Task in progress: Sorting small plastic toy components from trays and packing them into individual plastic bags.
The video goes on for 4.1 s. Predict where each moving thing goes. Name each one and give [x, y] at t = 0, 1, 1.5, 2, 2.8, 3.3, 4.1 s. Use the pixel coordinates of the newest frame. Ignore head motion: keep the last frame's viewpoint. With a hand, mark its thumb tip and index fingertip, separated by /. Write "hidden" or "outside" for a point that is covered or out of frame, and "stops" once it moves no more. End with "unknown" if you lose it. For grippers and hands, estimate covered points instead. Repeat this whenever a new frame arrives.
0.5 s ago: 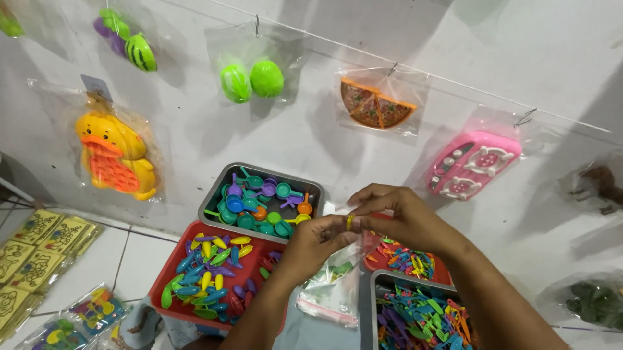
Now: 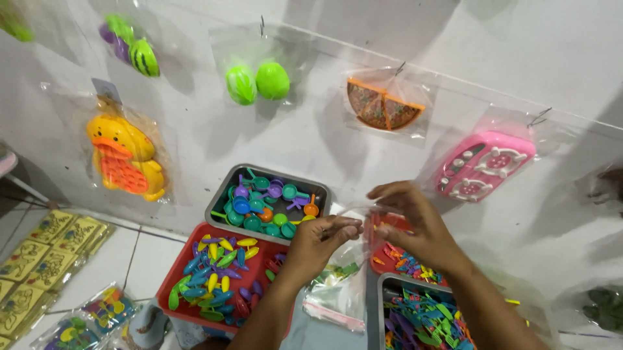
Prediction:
clear plastic bag: [349, 247] [367, 244] [369, 252] [362, 255] [361, 255] [366, 247] [365, 250]
blue toy utensil: hidden hidden hidden hidden [416, 218] [399, 218] [368, 229]
left hand: [352, 229]/[359, 220] [359, 240]/[366, 235] [363, 238]/[369, 233] [361, 240]/[368, 234] [362, 244]/[370, 238] [365, 252]/[365, 248] [370, 255]/[368, 223]
right hand: [373, 232]/[378, 195] [392, 291]/[398, 258] [417, 330]/[418, 324] [427, 314]/[428, 311] [437, 220]/[436, 212] [422, 207]/[413, 207] [384, 218]/[380, 220]

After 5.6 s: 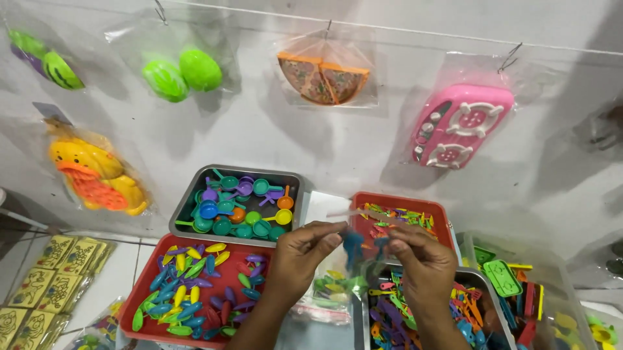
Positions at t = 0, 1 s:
clear plastic bag: [362, 257] [340, 270]
left hand: [338, 241]/[346, 226] [345, 270]/[343, 260]
right hand: [390, 245]/[391, 236] [363, 265]/[361, 237]

